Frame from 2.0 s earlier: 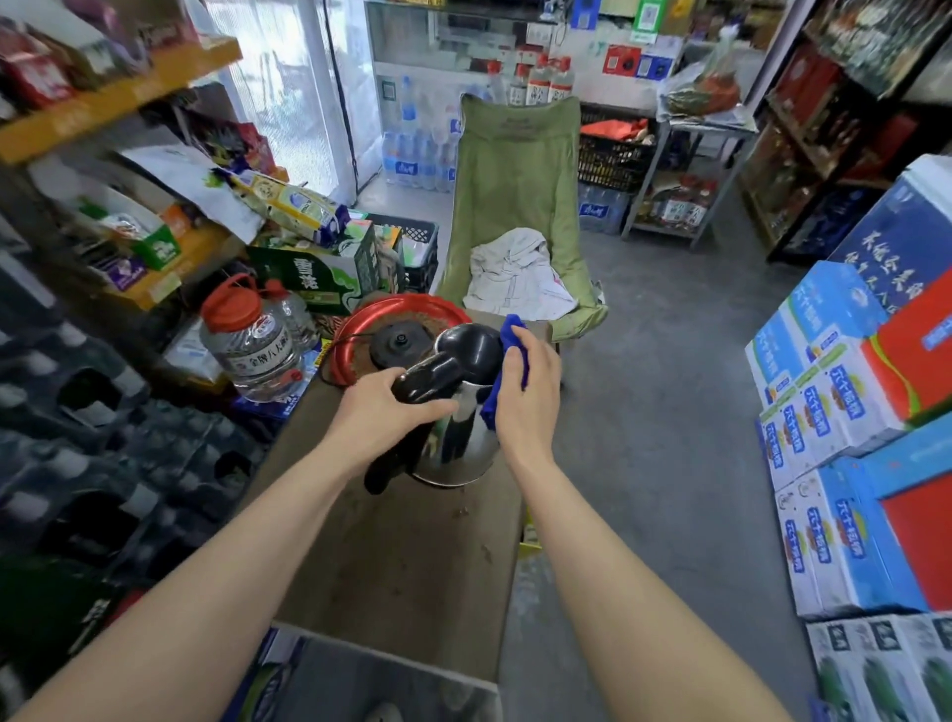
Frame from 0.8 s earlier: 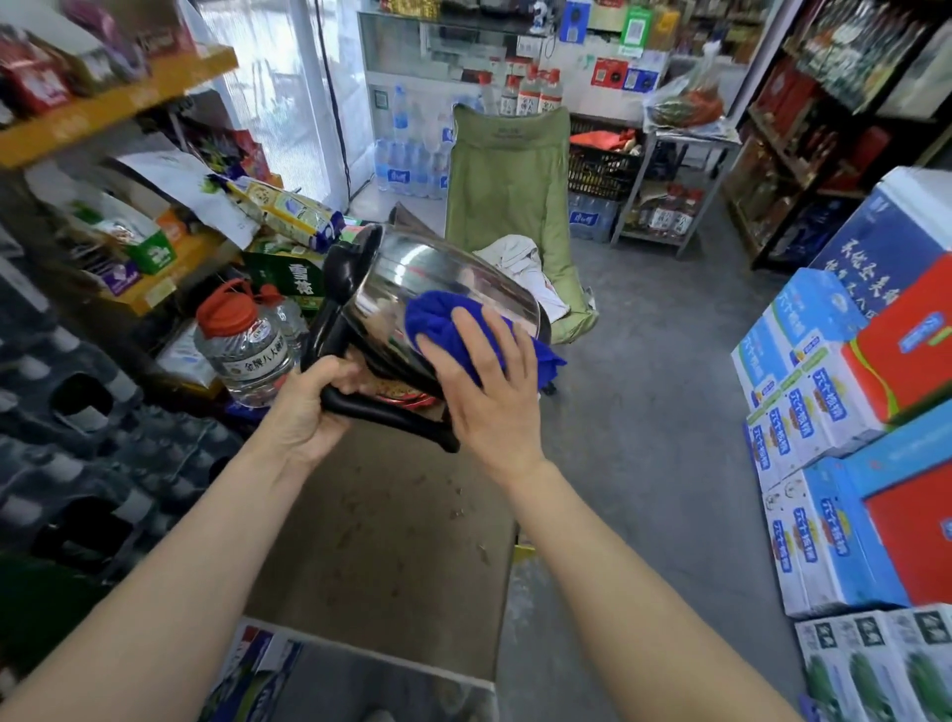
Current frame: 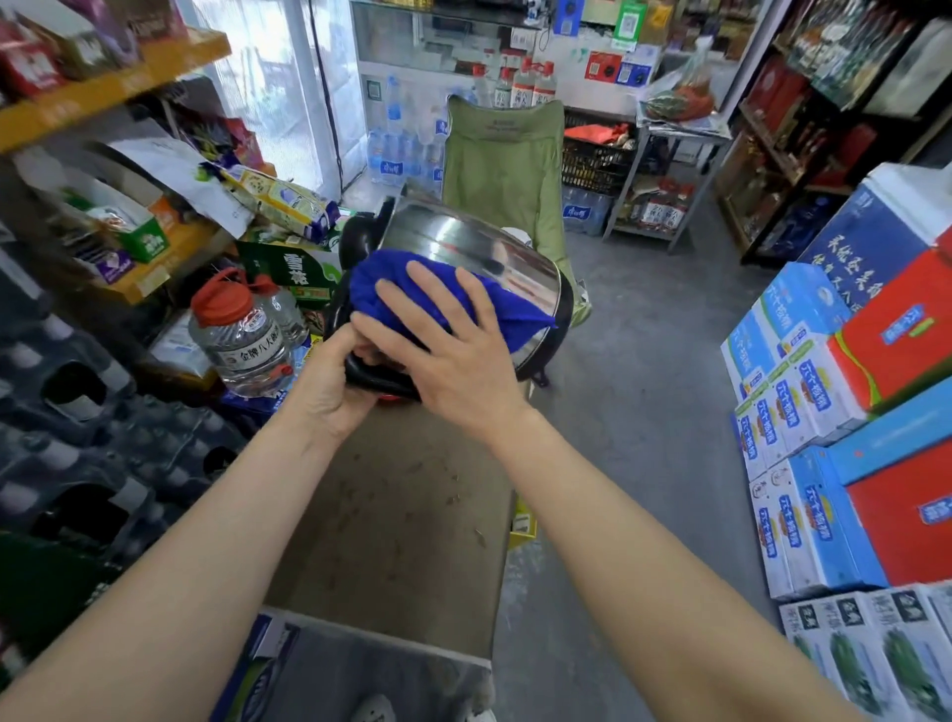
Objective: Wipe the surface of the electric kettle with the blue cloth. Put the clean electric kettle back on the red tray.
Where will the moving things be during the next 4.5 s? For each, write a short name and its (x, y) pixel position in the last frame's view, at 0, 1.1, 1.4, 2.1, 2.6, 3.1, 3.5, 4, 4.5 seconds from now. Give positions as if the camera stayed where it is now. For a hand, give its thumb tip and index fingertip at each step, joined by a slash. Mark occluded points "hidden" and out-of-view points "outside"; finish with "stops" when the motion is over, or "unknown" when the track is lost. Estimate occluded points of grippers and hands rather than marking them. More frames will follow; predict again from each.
stainless steel electric kettle: (461, 283) (430, 298) (396, 302) (383, 312) (360, 397) (354, 377) (409, 354) (447, 300) (422, 285)
blue cloth: (439, 302) (438, 311) (454, 289) (423, 327) (444, 473) (407, 522) stops
left hand: (382, 333)/(378, 334) (361, 346)/(345, 343) (351, 293)/(333, 304) (357, 275)/(342, 297) (328, 372)/(315, 380) (338, 379)/(321, 379) (383, 366)/(378, 345) (436, 334)/(419, 317) (416, 309)/(398, 298)
right hand: (411, 330)/(372, 298) (405, 344)/(384, 313) (399, 287)/(400, 244) (409, 341)/(419, 289) (454, 445)/(433, 442) (426, 463)/(436, 446) (457, 342)/(445, 311) (484, 293)/(456, 263) (454, 277)/(425, 258)

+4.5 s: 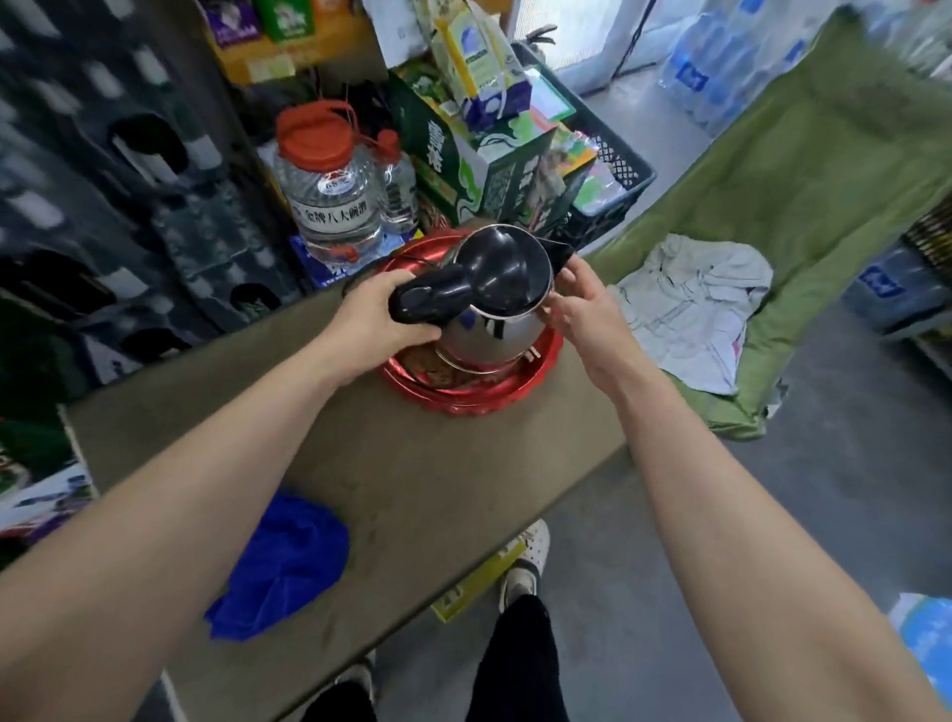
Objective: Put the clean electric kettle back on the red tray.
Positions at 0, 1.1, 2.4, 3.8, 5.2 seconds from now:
stainless steel electric kettle: (491, 298) (489, 262) (481, 256) (473, 260) (479, 275)
left hand: (442, 333)/(434, 297) (454, 291)/(429, 274) (445, 292)/(416, 261) (411, 308)/(390, 281) (420, 332)/(404, 299)
right hand: (555, 315)/(537, 258) (535, 253)/(510, 217) (530, 232)/(506, 207) (520, 227)/(504, 214) (522, 320)/(509, 256)

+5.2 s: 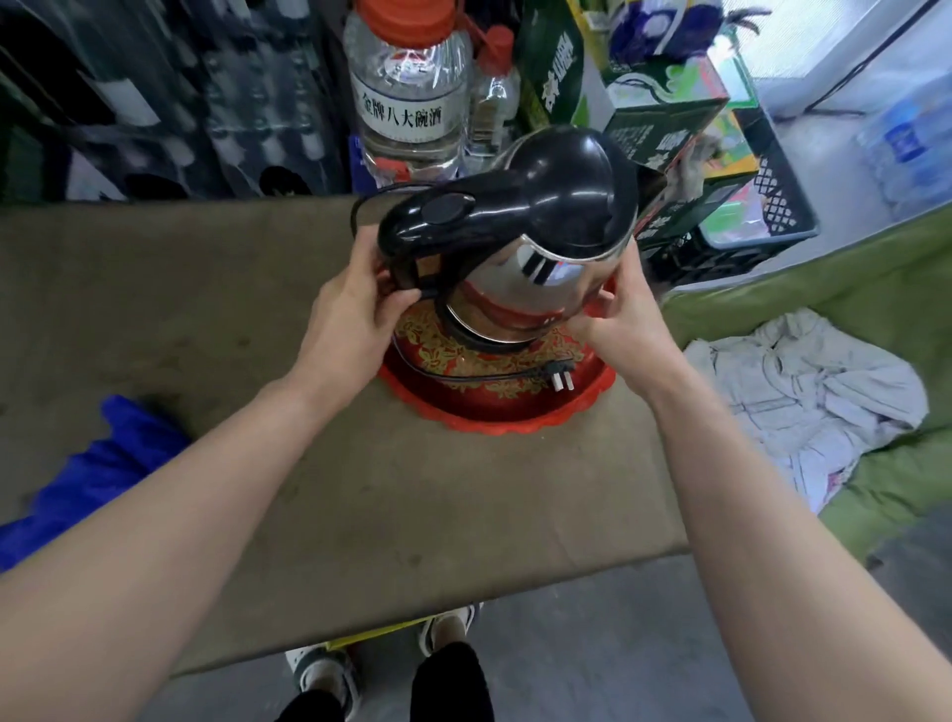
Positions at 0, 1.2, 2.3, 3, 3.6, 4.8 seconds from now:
stainless steel electric kettle: (533, 241) (507, 228) (538, 218) (540, 217) (531, 212) (513, 237)
left hand: (412, 288)/(403, 227) (394, 275)/(364, 211) (433, 277)/(418, 229) (473, 245)/(403, 151) (491, 260)/(386, 122) (475, 288)/(366, 163)
right hand: (569, 331)/(589, 237) (551, 312)/(588, 212) (562, 327)/(566, 292) (572, 256)/(634, 172) (549, 255)/(633, 186) (533, 278)/(607, 195)

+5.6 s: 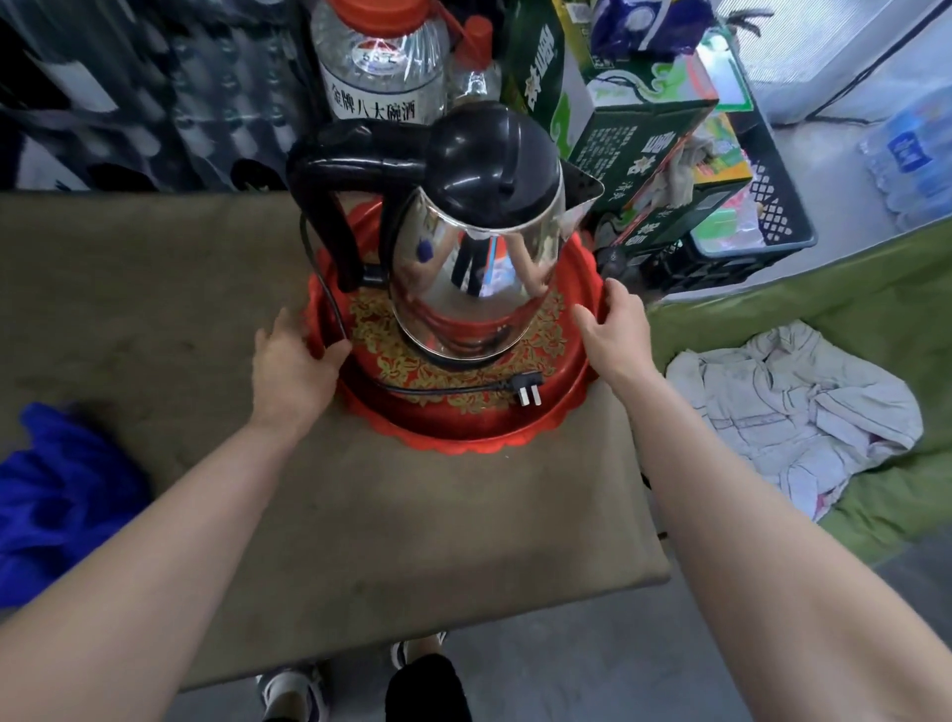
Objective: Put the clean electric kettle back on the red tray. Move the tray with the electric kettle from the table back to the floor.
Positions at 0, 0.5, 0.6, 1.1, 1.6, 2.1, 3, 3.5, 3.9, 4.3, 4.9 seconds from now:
stainless steel electric kettle: (476, 238) (441, 270) (412, 284) outside hidden hidden hidden hidden hidden hidden hidden
round red tray: (458, 320) (426, 365) (391, 391) hidden hidden hidden hidden hidden hidden hidden hidden
black kettle base with power cord: (458, 339) (427, 379) (395, 407) outside hidden hidden hidden hidden hidden hidden hidden
left hand: (342, 343)/(309, 331) (277, 401)/(258, 364) (234, 433)/(214, 389) outside unknown
right hand: (573, 305)/(593, 291) (573, 336)/(583, 311) (563, 347)/(572, 316) (135, 601)/(144, 471) unknown

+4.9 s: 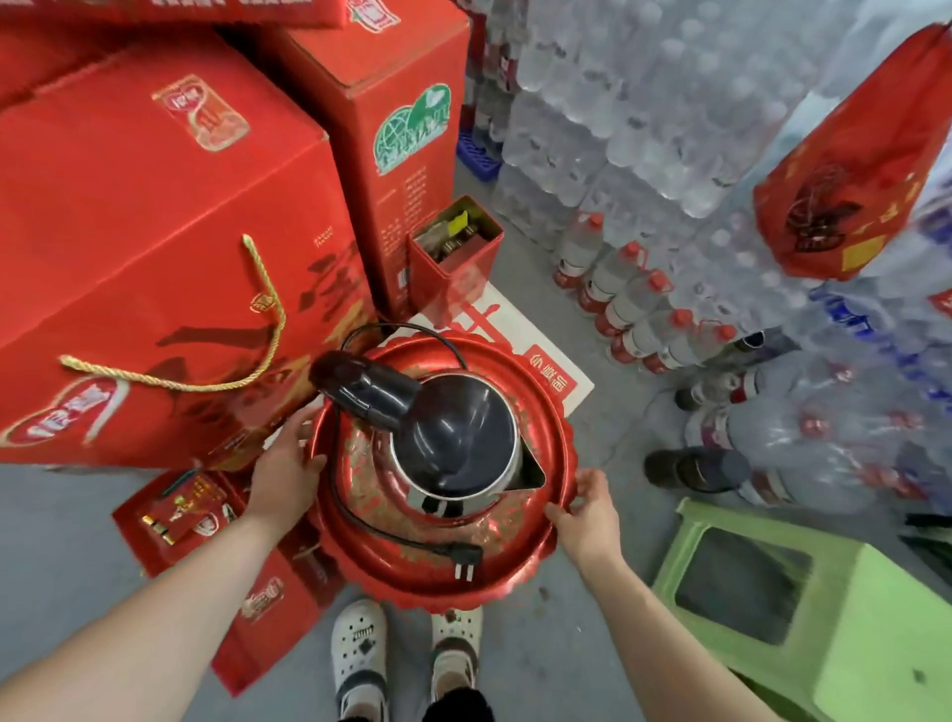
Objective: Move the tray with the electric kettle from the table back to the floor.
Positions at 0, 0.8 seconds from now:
stainless steel electric kettle: (451, 444) (433, 433)
left hand: (316, 467)/(316, 415) (301, 479)/(303, 431)
right hand: (553, 508)/(569, 487) (536, 524)/(552, 492)

